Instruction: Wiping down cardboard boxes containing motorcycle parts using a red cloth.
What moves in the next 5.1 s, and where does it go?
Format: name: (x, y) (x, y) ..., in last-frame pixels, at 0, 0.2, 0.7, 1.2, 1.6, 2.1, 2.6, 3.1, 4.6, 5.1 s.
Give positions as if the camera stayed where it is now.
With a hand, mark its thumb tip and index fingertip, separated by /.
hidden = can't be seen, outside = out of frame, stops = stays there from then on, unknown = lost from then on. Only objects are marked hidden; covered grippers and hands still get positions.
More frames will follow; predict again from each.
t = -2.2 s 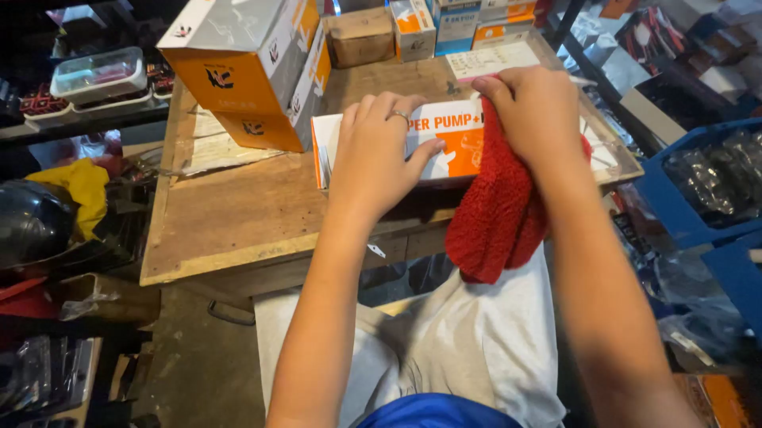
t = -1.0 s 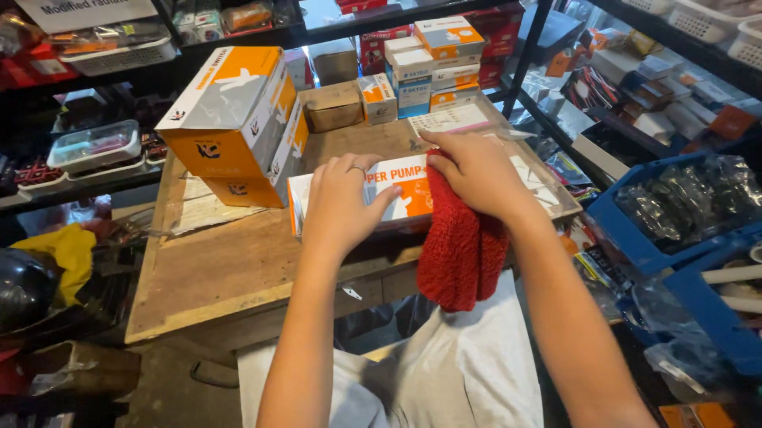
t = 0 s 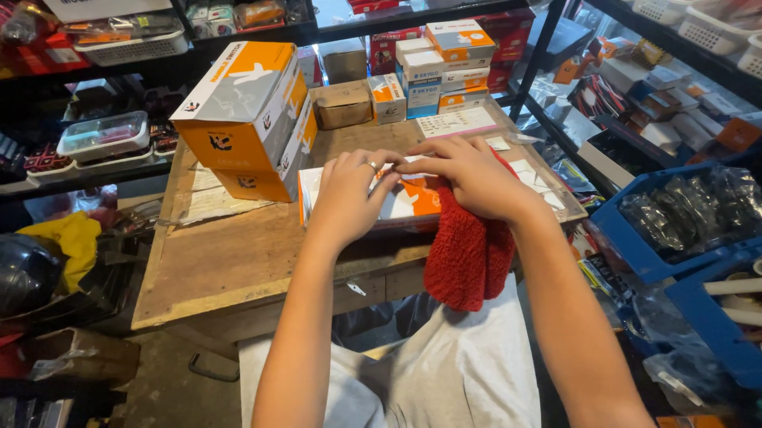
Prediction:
orange and white upper pump + handle box: (405, 195) (404, 194) (408, 192) (404, 196) (406, 194) (391, 201) (391, 203) (407, 207) (419, 200) (418, 193)
red cloth: (469, 247) (468, 246) (471, 244) (480, 251) (474, 240) (472, 246) (546, 229) (601, 218) (432, 346) (425, 357)
left hand: (396, 179)/(398, 164) (392, 173)/(391, 166) (396, 180)/(388, 157) (402, 253)/(387, 152) (424, 244)/(391, 143) (464, 240)/(433, 133) (444, 239)/(418, 156) (438, 253)/(402, 155) (406, 296)/(411, 201) (435, 264)/(423, 224)
right hand: (443, 183)/(403, 167) (445, 178)/(402, 162) (471, 164)/(470, 135) (525, 183)/(504, 173) (517, 169)/(522, 138) (487, 129)/(489, 111) (617, 162)/(611, 145) (677, 224)/(664, 183) (470, 318)/(459, 232) (464, 308)/(457, 220)

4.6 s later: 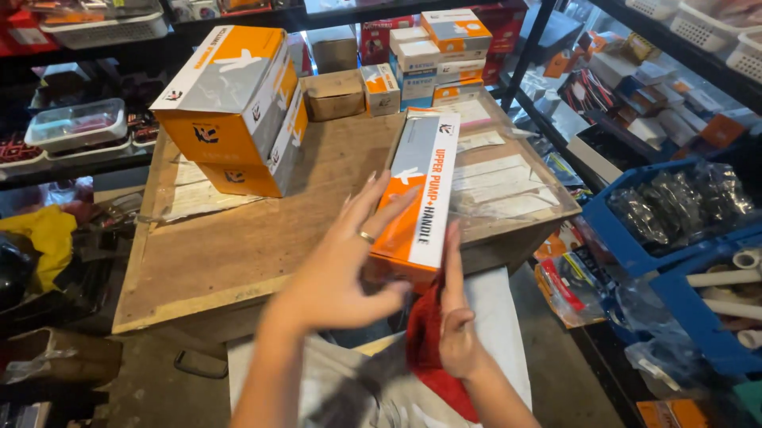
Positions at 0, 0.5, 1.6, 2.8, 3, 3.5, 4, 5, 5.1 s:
orange and white upper pump + handle box: (417, 194) (416, 187) (413, 169) (384, 189) (383, 193) (386, 177) (387, 178) stops
red cloth: (429, 339) (422, 350) (448, 267) (407, 264) (434, 240) (430, 240) (424, 246) (434, 240) (434, 240)
left hand: (403, 290)/(409, 195) (432, 258)/(420, 218) (371, 235)/(366, 205) (335, 216)/(345, 190) (333, 213)/(342, 189) (341, 202)/(345, 180) (341, 205)/(345, 180) (358, 216)/(323, 158) (358, 215)/(321, 155)
right hand: (468, 312)/(455, 226) (462, 302)/(453, 213) (383, 300)/(374, 190) (392, 200)/(388, 127) (443, 150)/(434, 92) (426, 135)/(430, 93) (417, 163)/(416, 105) (442, 153)/(454, 100) (441, 154)/(454, 101)

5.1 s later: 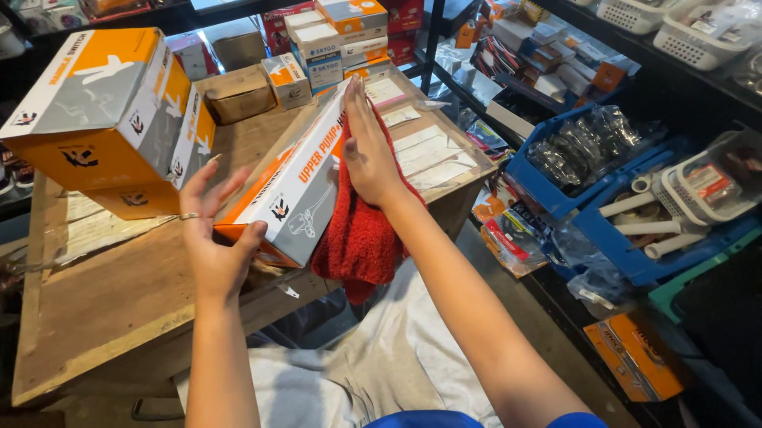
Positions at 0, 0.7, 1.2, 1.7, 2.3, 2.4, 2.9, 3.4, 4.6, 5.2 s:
orange and white upper pump + handle box: (300, 178) (298, 175) (298, 176) (295, 178) (291, 176) (292, 176) (298, 169) (306, 175) (299, 181) (314, 168)
red cloth: (361, 232) (357, 230) (357, 234) (357, 235) (354, 235) (354, 235) (354, 235) (350, 232) (367, 234) (387, 217)
left hand: (267, 224)/(214, 167) (273, 219)/(215, 168) (270, 219)/(218, 174) (270, 220)/(224, 179) (266, 221)/(221, 180) (266, 219)/(221, 179) (284, 204)/(236, 158) (283, 207)/(244, 158) (268, 229)/(253, 147) (301, 219)/(255, 148)
right hand: (345, 142)/(350, 84) (346, 141)/(351, 85) (343, 142)/(352, 83) (343, 142)/(348, 87) (342, 141)/(347, 85) (342, 140)/(345, 86) (346, 140)/(352, 89) (355, 140)/(363, 85) (303, 189)/(301, 136) (375, 117)/(384, 73)

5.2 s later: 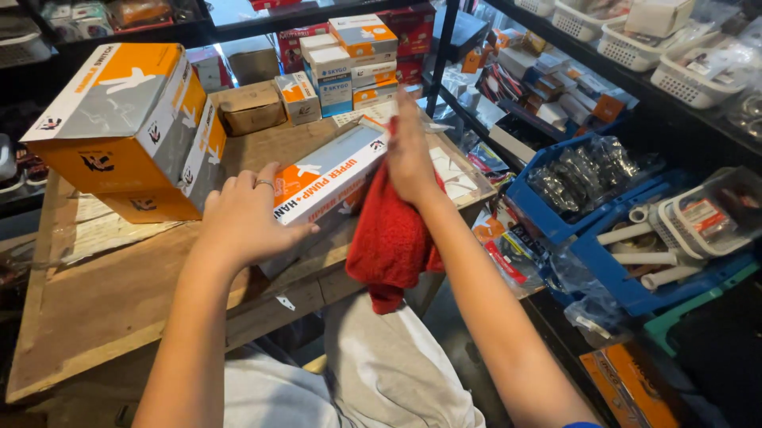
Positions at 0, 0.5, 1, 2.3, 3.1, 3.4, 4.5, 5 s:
left hand: (311, 233)/(273, 162) (307, 235)/(272, 164) (288, 180)/(257, 151) (285, 184)/(278, 171) (303, 140)/(272, 158) (321, 145)/(290, 164) (308, 146)/(288, 151) (307, 155)/(287, 153)
right hand: (387, 139)/(398, 99) (438, 126)/(391, 121) (426, 128)/(381, 124) (426, 123)/(379, 125) (425, 128)/(377, 127) (425, 128)/(375, 127) (428, 126)/(384, 129) (426, 128)/(385, 133)

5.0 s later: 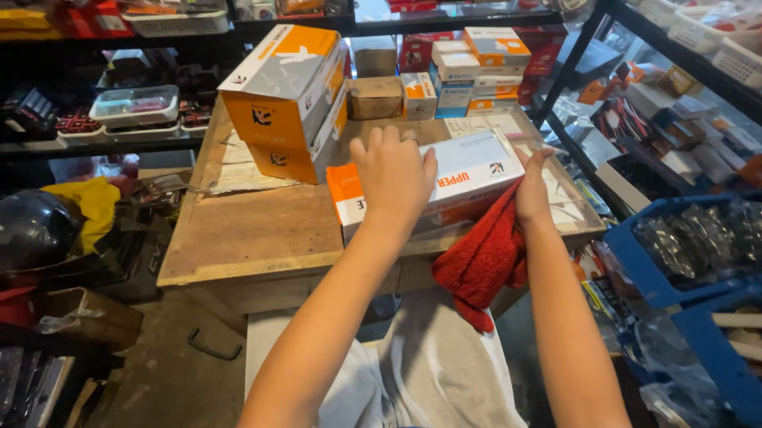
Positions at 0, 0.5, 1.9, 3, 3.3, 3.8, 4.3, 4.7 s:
orange and white upper pump + handle box: (429, 184) (426, 187) (426, 198) (426, 207) (426, 205) (427, 200) (419, 217) (419, 221)
red cloth: (483, 256) (480, 256) (500, 275) (500, 275) (500, 275) (492, 290) (506, 298) (519, 285)
left hand: (430, 152)/(412, 146) (429, 158)/(409, 151) (432, 170)/(429, 158) (433, 173)/(432, 166) (470, 179)/(442, 161) (467, 240)/(454, 160) (443, 266)/(452, 206) (427, 253)/(470, 199)
right hand: (551, 149)/(501, 146) (553, 151)/(499, 144) (497, 141)/(496, 153) (482, 149)/(495, 155) (492, 130)/(497, 134) (543, 198)/(530, 196) (515, 250)/(516, 203) (588, 214)/(572, 197)

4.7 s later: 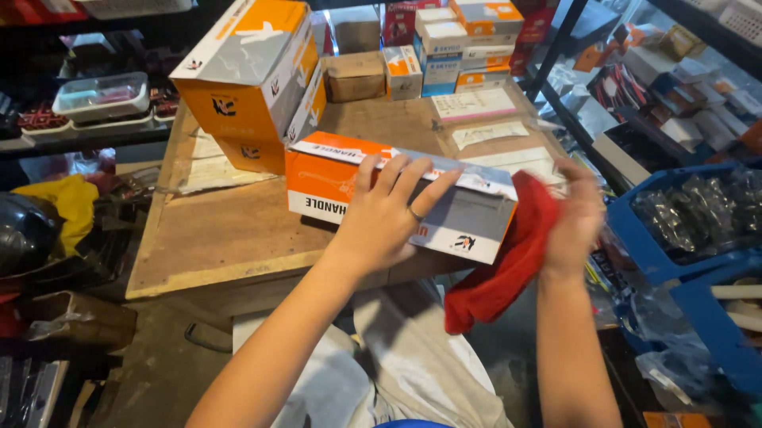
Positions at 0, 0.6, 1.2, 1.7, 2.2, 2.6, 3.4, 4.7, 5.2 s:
orange and white upper pump + handle box: (401, 199) (391, 163) (390, 153) (430, 201) (416, 178) (388, 190) (406, 214) (341, 139) (215, 64)
red cloth: (506, 262) (467, 237) (447, 259) (481, 298) (454, 273) (454, 219) (459, 220) (421, 255) (419, 255)
left hand: (412, 231)/(453, 172) (426, 202)/(407, 107) (429, 192)/(420, 109) (395, 229)/(452, 169) (452, 274)/(453, 214) (367, 281)/(369, 238) (340, 266)/(344, 246) (390, 214)/(312, 155) (274, 101)/(172, 39)
right hand: (579, 182)/(562, 165) (500, 242)/(516, 103) (490, 223)/(491, 116) (530, 193)/(467, 172) (489, 141)/(468, 101) (478, 84)/(448, 72) (445, 130)/(444, 116) (391, 179)/(387, 151) (393, 170)/(390, 141)

